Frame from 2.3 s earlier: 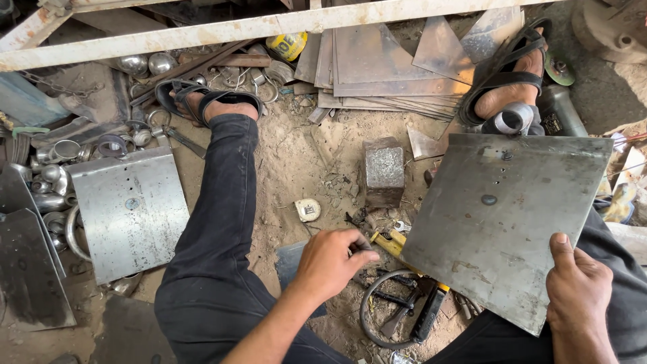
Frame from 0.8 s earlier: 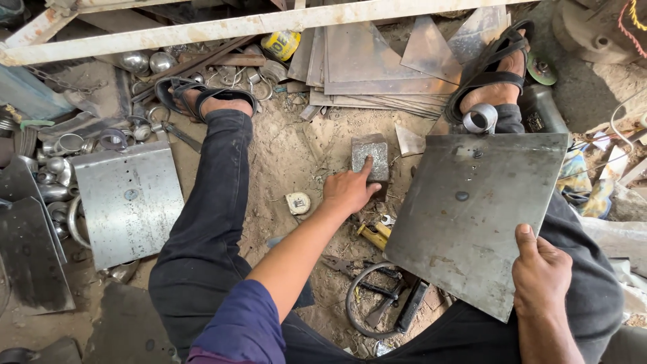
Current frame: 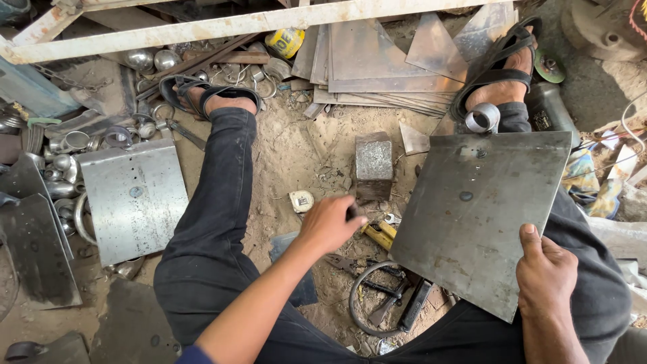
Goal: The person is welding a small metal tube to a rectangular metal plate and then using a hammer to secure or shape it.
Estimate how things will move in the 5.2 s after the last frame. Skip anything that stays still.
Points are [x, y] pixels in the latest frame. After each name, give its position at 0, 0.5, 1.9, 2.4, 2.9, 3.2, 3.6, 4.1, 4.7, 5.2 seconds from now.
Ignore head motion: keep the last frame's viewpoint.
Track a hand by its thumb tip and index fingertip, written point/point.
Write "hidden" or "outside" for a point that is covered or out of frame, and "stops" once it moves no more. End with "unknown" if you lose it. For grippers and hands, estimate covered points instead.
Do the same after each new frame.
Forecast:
rectangular steel plate with tube socket: [481, 216] [478, 218] [479, 220] [482, 220] [481, 221] [482, 220] [467, 214] [342, 215] [276, 233] [265, 237]
small dark metal piece: [355, 210] [335, 218] hidden hidden [345, 205] [330, 220] [343, 214] hidden hidden hidden
left hand: [365, 220]/[352, 220] [346, 222]/[341, 223] [372, 218]/[359, 184] [387, 190]/[374, 160] [358, 212]/[347, 209] [345, 225]/[340, 224] [357, 217]/[350, 208] [294, 199]/[313, 204] [282, 209]/[328, 211] [280, 210]/[325, 212]
right hand: [528, 226]/[522, 229] [525, 226]/[518, 231] [525, 230]/[520, 234] [529, 230]/[522, 235] [527, 227]/[521, 232] [529, 228]/[525, 232] [529, 234]/[516, 236] [369, 243]/[371, 253] [230, 340]/[261, 258] [223, 351]/[228, 291]

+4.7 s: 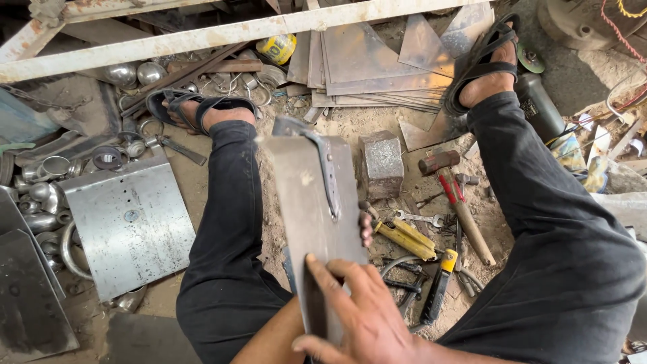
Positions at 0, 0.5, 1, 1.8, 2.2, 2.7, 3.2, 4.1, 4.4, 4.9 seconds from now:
rectangular steel plate with tube socket: [318, 233] [306, 238] [315, 240] [332, 229] [379, 205] [384, 214] [385, 218] [389, 200] [384, 203] [380, 194]
left hand: [313, 210]/[357, 207] [311, 211]/[356, 209] [304, 240]/[345, 236] [322, 206]/[353, 209] [327, 202]/[319, 205] [349, 211]/[336, 209] [336, 206]/[328, 206] [322, 197]/[330, 196] [324, 201]/[328, 202] [375, 235]/[376, 218]
right hand: [301, 344]/[320, 257] [288, 358]/[282, 297] [304, 346]/[287, 321] [337, 323]/[341, 265] [434, 234]/[432, 200] [427, 223]/[431, 217] [438, 214]/[437, 213] [460, 192]/[440, 186] [451, 198]/[436, 190] [443, 192]/[432, 188]

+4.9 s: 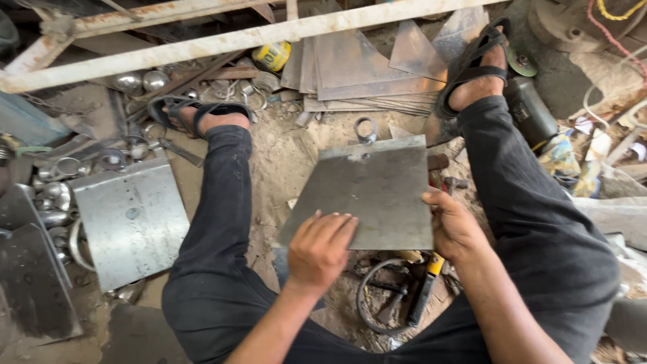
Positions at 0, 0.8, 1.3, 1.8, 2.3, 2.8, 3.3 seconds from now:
rectangular steel plate with tube socket: [364, 197] [384, 148] [393, 136] [391, 129] [389, 127] [387, 123] [391, 133]
left hand: [356, 238]/[357, 221] [390, 154]/[371, 154] [399, 137]/[374, 140] [398, 135]/[372, 137] [400, 132]/[377, 131] [397, 129]/[375, 126] [397, 138]/[379, 133]
right hand: [428, 196]/[418, 192] [502, 176]/[492, 166] [491, 174]/[482, 167] [426, 216]/[428, 209] [432, 222]/[433, 218] [417, 202]/[422, 199] [377, 160]/[373, 157]

